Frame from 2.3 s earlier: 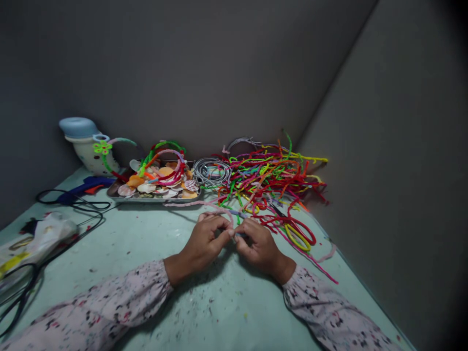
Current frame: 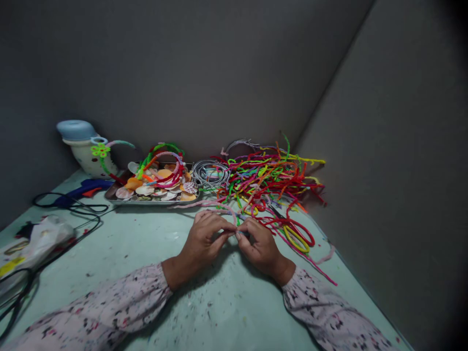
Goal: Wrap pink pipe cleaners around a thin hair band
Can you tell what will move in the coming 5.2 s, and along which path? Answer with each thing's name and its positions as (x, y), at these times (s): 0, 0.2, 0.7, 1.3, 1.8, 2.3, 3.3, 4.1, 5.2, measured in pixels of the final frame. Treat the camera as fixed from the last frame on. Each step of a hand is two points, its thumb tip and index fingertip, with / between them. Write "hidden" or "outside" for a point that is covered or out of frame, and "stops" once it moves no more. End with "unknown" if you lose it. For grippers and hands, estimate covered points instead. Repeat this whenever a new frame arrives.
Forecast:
pink pipe cleaner: (205, 203) (203, 205) (201, 208) (199, 209) (200, 208) (185, 231) (185, 234) (187, 231) (182, 235)

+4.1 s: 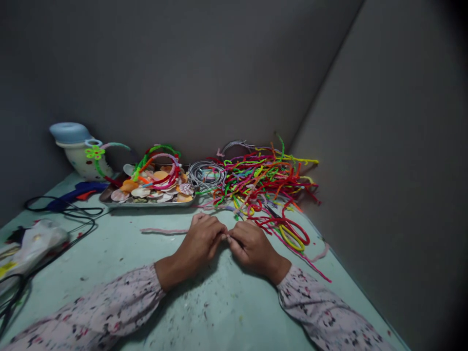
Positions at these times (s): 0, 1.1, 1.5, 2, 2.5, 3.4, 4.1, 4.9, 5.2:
thin gray hair band: (227, 207) (227, 206) (227, 206) (225, 215) (221, 220) (219, 222) stops
left hand: (223, 234)/(226, 237) (223, 234)/(226, 236) (224, 230)/(226, 222) (219, 223)/(213, 216) (231, 232)/(235, 233) (231, 235)/(229, 239) (230, 235)/(226, 244) (226, 235)/(224, 242) (225, 235)/(224, 242)
right hand: (230, 239)/(229, 243) (229, 239)/(229, 242) (231, 235)/(228, 237) (237, 230)/(233, 232) (234, 235)/(231, 238) stops

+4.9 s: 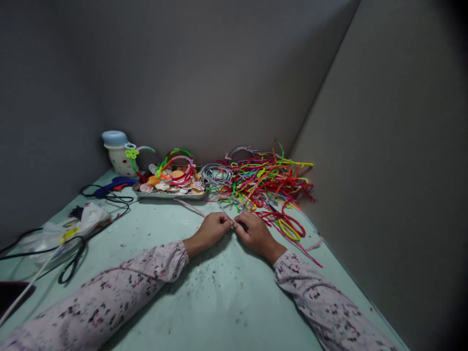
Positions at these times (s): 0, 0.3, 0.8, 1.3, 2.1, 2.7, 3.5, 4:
pink pipe cleaner: (200, 213) (199, 212) (200, 212) (200, 212) (204, 204) (192, 230) (194, 246) (194, 242)
thin gray hair band: (225, 214) (225, 213) (225, 213) (225, 211) (232, 200) (231, 206) stops
left hand: (231, 222)/(229, 228) (230, 223)/(229, 228) (230, 224)/(229, 230) (231, 220)/(228, 227) (230, 221)/(236, 218) (231, 218)/(236, 215) (233, 219)/(234, 217) (233, 219)/(234, 218)
right hand: (236, 225)/(233, 225) (236, 224)/(234, 226) (235, 225)/(234, 228) (236, 223)/(234, 225) (246, 214)/(241, 215) (239, 219)/(234, 221) stops

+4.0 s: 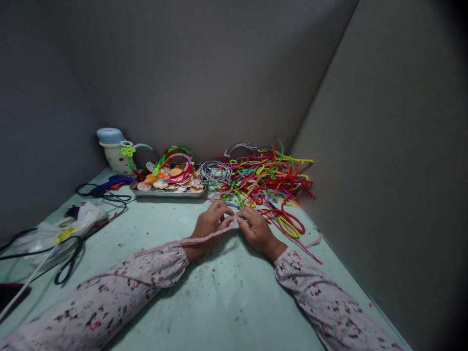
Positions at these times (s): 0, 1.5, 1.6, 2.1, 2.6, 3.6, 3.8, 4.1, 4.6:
pink pipe cleaner: (193, 241) (195, 216) (196, 216) (195, 225) (195, 215) (199, 207) stops
left hand: (233, 218)/(234, 217) (233, 218)/(234, 223) (233, 219)/(234, 224) (233, 217)/(233, 222) (234, 218)/(232, 226) (232, 218)/(231, 225) (231, 218)/(229, 227) stops

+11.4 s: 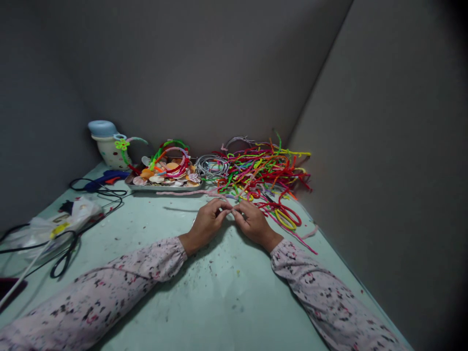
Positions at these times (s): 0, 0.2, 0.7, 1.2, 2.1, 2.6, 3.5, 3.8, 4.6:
pink pipe cleaner: (200, 192) (200, 195) (202, 195) (201, 203) (202, 204) (199, 204) (199, 205) (200, 205) (195, 209)

